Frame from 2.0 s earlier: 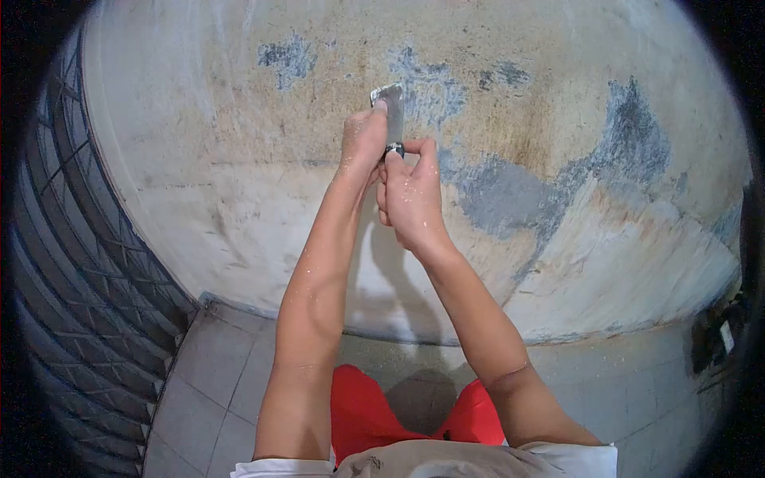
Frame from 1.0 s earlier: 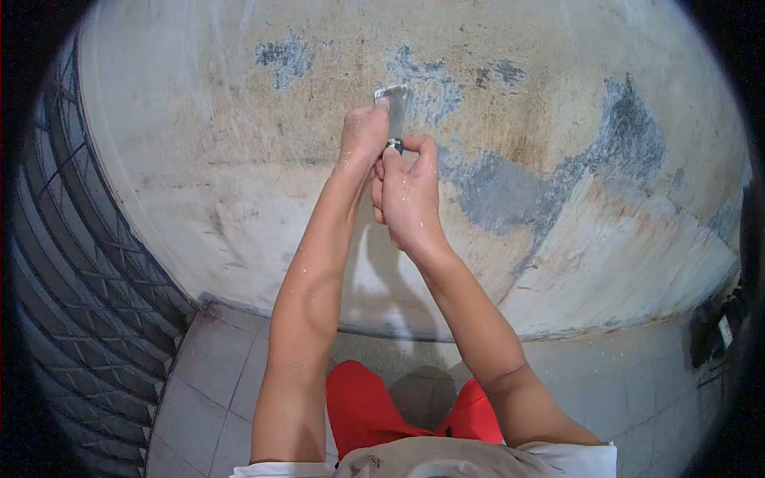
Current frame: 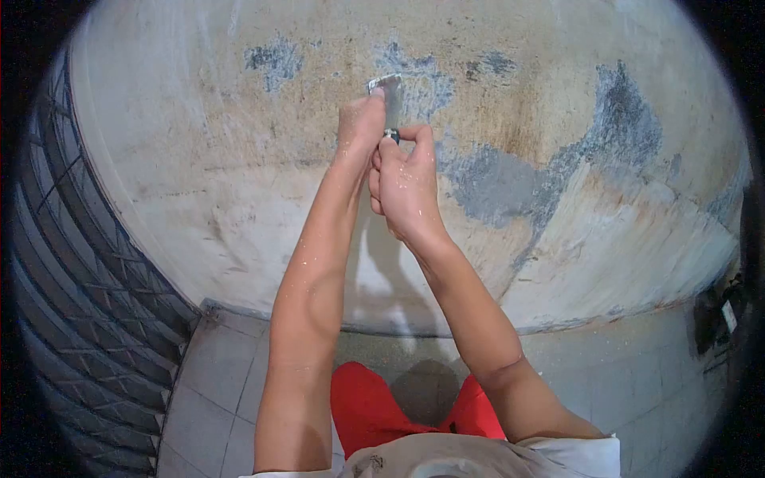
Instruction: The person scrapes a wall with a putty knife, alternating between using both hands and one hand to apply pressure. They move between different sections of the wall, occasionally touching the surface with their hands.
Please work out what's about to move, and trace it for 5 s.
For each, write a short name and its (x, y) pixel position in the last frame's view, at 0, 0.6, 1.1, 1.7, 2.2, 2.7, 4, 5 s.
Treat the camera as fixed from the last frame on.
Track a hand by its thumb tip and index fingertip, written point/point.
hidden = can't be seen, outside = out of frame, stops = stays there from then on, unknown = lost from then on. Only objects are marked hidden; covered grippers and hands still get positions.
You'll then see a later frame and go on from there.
metal putty knife with black handle: (391, 122) (390, 117) (388, 111) (505, 234) (504, 192) (507, 192) (508, 181) (508, 183)
left hand: (378, 86)/(381, 116) (377, 87)/(384, 115) (371, 83)/(383, 109) (451, 207)/(453, 230) (497, 159)/(490, 187) (497, 157)/(497, 188) (495, 149)/(499, 179) (495, 151)/(500, 179)
right hand: (386, 139)/(395, 140) (382, 134)/(393, 132) (385, 127)/(396, 124) (503, 254)/(508, 240) (492, 223)/(502, 193) (501, 222)/(508, 193) (499, 220)/(509, 185) (499, 221)/(507, 185)

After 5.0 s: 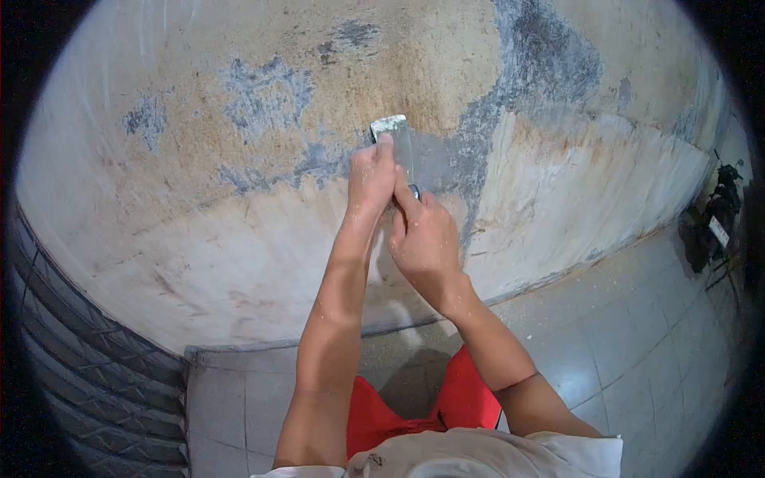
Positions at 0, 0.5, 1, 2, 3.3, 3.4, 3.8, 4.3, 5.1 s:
metal putty knife with black handle: (405, 165) (404, 183) (402, 176) (402, 172) (401, 184) (402, 168) (406, 187) (413, 184) (411, 192)
left hand: (383, 132)/(400, 162) (385, 149)/(400, 179) (381, 142)/(396, 173) (380, 135)/(394, 166) (388, 144)/(390, 177) (387, 137)/(393, 171) (391, 151)/(397, 183) (400, 154)/(401, 186) (401, 161)/(399, 195)
right hand: (400, 214)/(400, 169) (405, 228)/(402, 187) (402, 221)/(398, 178) (400, 213)/(395, 172) (397, 220)/(397, 177) (395, 211)/(396, 169) (403, 224)/(398, 189) (408, 227)/(406, 189) (405, 228)/(404, 203)

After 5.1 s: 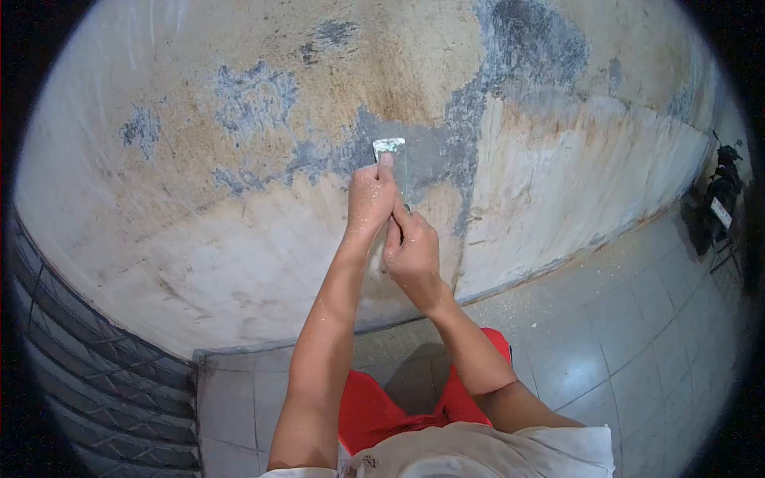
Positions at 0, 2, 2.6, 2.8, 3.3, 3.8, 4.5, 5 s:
metal putty knife with black handle: (400, 183) (422, 372) (465, 225) (442, 191) (392, 163) (389, 169) (383, 169) (377, 168)
left hand: (388, 153)/(389, 187) (403, 384)/(402, 384) (405, 409)/(401, 402) (389, 409)/(383, 396) (376, 330)/(372, 331) (361, 134)/(382, 163) (357, 129)/(373, 162) (352, 131)/(369, 163)
right hand: (396, 219)/(393, 194) (431, 375)/(432, 370) (466, 253)/(469, 227) (465, 228)/(461, 196) (408, 209)/(392, 169) (399, 217)/(390, 173) (389, 221)/(379, 171) (380, 223)/(373, 173)

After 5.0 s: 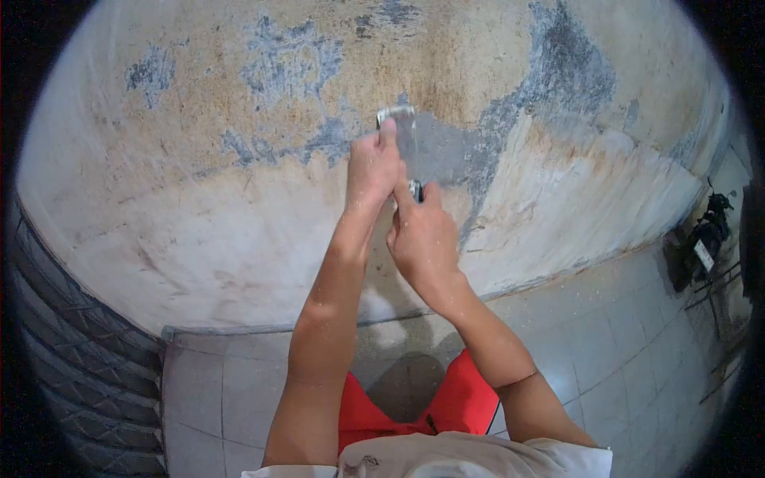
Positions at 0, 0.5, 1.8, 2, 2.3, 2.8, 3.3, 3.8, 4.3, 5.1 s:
metal putty knife with black handle: (409, 161) (399, 172) (387, 174) (388, 145) (383, 136) (382, 157) (375, 145) (367, 131) (363, 151) (359, 136)
left hand: (388, 118)/(398, 154) (380, 127)/(388, 161) (370, 125)/(373, 163) (369, 100)/(375, 139) (361, 92)/(371, 132) (360, 101)/(367, 143) (352, 95)/(363, 137) (343, 86)/(359, 126) (336, 102)/(355, 137) (334, 92)/(350, 129)
right hand: (403, 219)/(405, 165) (394, 222)/(392, 175) (379, 218)/(376, 179) (380, 197)/(377, 156) (377, 190)/(373, 148) (375, 198)/(371, 155) (366, 197)/(367, 147) (360, 184)/(358, 135) (360, 197)/(351, 153) (353, 182)/(345, 146)

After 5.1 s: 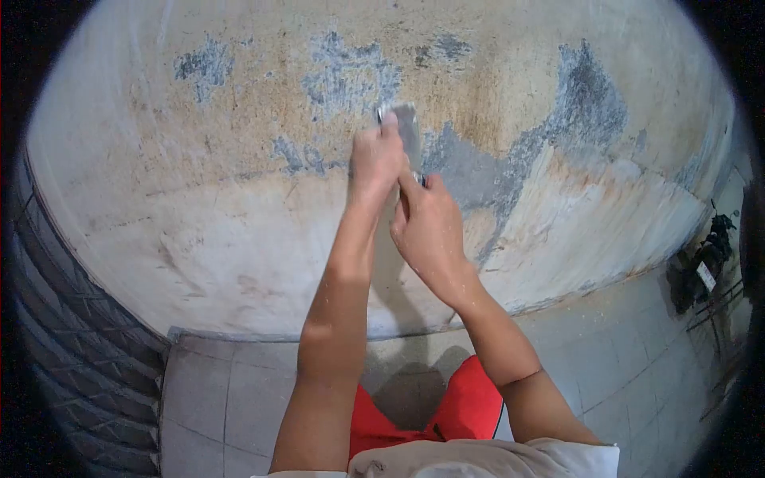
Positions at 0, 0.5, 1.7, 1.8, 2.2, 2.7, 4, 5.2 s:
metal putty knife with black handle: (412, 157) (411, 172) (411, 186) (411, 171) (408, 176) (401, 175) (393, 177) (384, 185)
left hand: (390, 113)/(400, 149) (391, 130)/(397, 164) (391, 135)/(401, 171) (390, 132)/(401, 167) (385, 128)/(393, 165) (377, 137)/(388, 171) (369, 128)/(380, 165) (362, 149)/(375, 182)
right hand: (407, 198)/(402, 164) (405, 215)/(401, 184) (409, 222)/(404, 186) (407, 217)/(402, 180) (402, 217)/(400, 174) (398, 222)/(391, 181) (390, 216)/(383, 185) (383, 231)/(375, 199)

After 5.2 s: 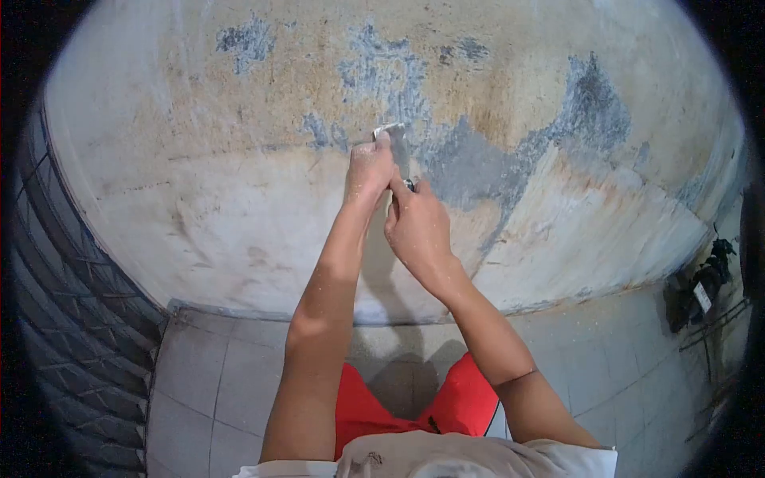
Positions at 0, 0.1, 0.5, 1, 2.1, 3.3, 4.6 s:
metal putty knife with black handle: (403, 165) (404, 178) (402, 170) (403, 152) (398, 157) (385, 155) (412, 340)
left hand: (386, 131)/(394, 163) (386, 140)/(395, 170) (390, 132)/(390, 167) (386, 117)/(392, 150) (377, 116)/(386, 147) (366, 119)/(377, 149) (381, 352)/(374, 344)
right hand: (399, 204)/(395, 175) (403, 212)/(398, 181) (394, 209)/(397, 173) (399, 191)/(395, 157) (394, 192)/(388, 158) (382, 193)/(377, 158) (416, 350)/(414, 342)

